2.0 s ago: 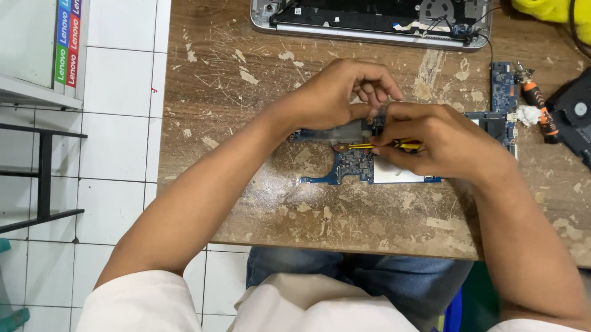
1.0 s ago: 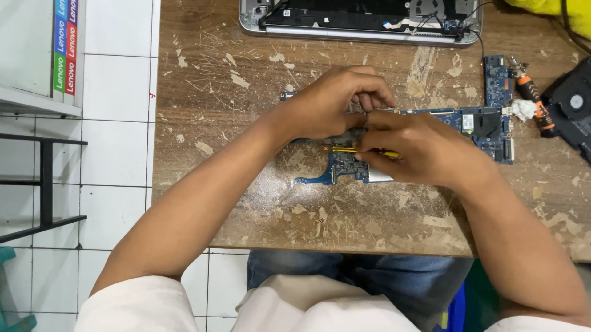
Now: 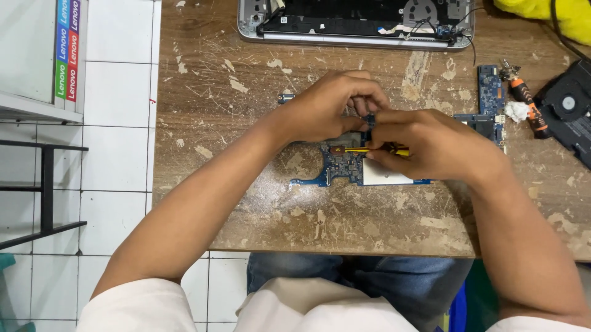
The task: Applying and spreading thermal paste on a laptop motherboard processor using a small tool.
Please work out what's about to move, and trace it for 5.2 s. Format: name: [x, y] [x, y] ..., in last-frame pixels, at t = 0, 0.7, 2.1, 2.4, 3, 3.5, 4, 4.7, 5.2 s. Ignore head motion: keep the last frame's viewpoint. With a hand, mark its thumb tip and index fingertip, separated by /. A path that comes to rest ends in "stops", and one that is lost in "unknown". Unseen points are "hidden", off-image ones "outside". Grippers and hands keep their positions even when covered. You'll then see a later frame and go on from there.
small yellow-handled brush: [368, 150] [389, 149] [400, 148] [405, 147] [400, 140] [395, 136] [391, 140] [383, 147] [400, 147]
blue laptop motherboard: [392, 144] [392, 144] [392, 144] [393, 144] [388, 143] [372, 140] [373, 141] [368, 144] [367, 145]
left hand: [364, 127]/[385, 118] [367, 131]/[386, 115] [365, 133]/[383, 117] [366, 133]/[384, 118] [363, 134]/[379, 120] [359, 121]/[368, 108] [362, 121]/[369, 115] [357, 127]/[365, 125] [357, 129]/[364, 126]
right hand: [372, 159]/[378, 156] [398, 157]/[399, 152] [412, 153]/[409, 151] [417, 154]/[414, 150] [407, 148]/[410, 143] [403, 144]/[407, 140] [400, 147]/[403, 144] [390, 153]/[396, 154] [410, 153]/[410, 150]

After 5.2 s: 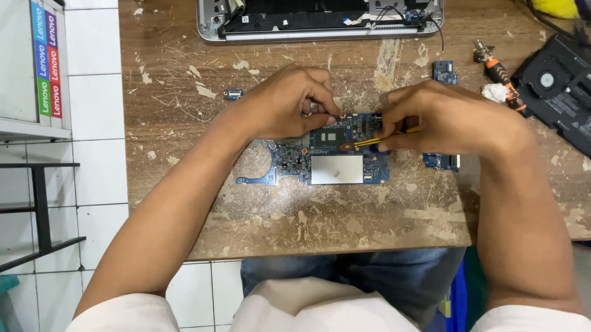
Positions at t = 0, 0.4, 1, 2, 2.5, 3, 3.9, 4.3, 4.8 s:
small yellow-handled brush: [377, 140] [377, 129] [351, 125] [363, 123] [374, 124] [366, 125] [343, 130] [342, 137] [343, 136]
right hand: [387, 146]/[387, 143] [385, 137]/[388, 133] [360, 128]/[359, 128] [373, 127]/[366, 124] [384, 131]/[385, 130] [374, 133]/[371, 130] [350, 136]/[345, 135] [347, 141]/[346, 141] [347, 139]/[349, 140]

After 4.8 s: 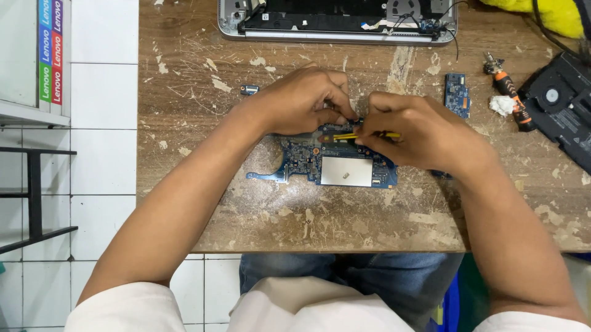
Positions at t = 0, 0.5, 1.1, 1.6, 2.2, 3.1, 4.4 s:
small yellow-handled brush: [356, 136] [356, 146] [361, 128] [380, 130] [388, 143] [359, 145] [391, 143]
right hand: [360, 139]/[361, 141] [364, 148]/[363, 150] [368, 131]/[370, 132] [386, 140]/[395, 138] [395, 150]/[400, 150] [367, 150]/[370, 152] [398, 150]/[401, 148]

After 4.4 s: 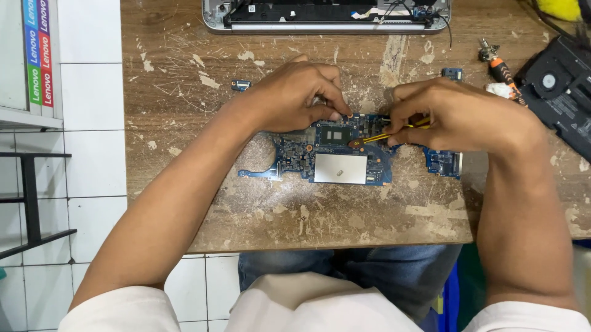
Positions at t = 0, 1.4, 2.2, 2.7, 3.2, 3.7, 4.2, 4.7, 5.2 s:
small yellow-handled brush: [385, 136] [349, 127] [364, 144] [387, 138] [384, 124] [362, 126] [352, 129] [349, 151] [360, 128]
right hand: [393, 143]/[396, 140] [355, 130]/[358, 133] [369, 149]/[378, 150] [394, 143]/[397, 142] [392, 129]/[396, 128] [374, 130]/[370, 130] [358, 138]/[359, 136] [355, 158]/[360, 159] [367, 134]/[370, 131]

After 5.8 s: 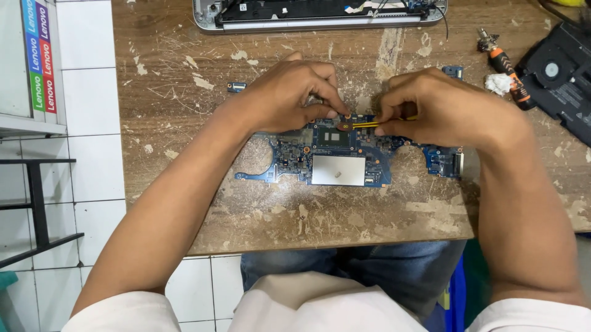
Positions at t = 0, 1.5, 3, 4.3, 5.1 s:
small yellow-handled brush: [376, 124] [383, 127] [346, 119] [355, 133] [377, 128]
right hand: [380, 134]/[386, 132] [391, 134]/[398, 135] [356, 121]/[352, 121] [363, 139]/[364, 137] [383, 138]/[389, 135]

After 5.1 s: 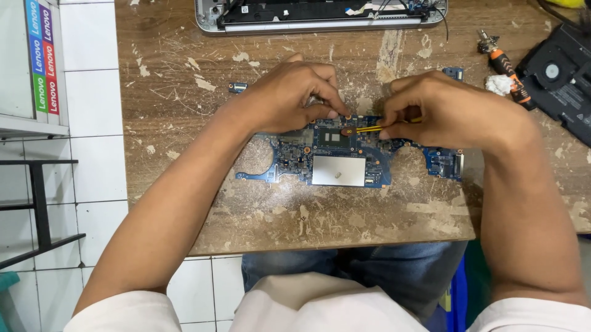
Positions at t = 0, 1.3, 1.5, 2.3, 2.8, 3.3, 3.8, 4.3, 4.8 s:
small yellow-handled brush: [379, 128] [380, 137] [373, 140] stops
left hand: [336, 123]/[347, 116] [336, 124]/[350, 117] [336, 122]/[350, 117] [330, 150]/[347, 116] [326, 154]/[343, 119] [338, 141]/[347, 114] [338, 114]/[333, 116] [327, 149]/[334, 118] [328, 137]/[335, 116]
right hand: [384, 139]/[391, 136] [385, 146]/[397, 144] [382, 146]/[389, 145] [377, 149]/[382, 147] stops

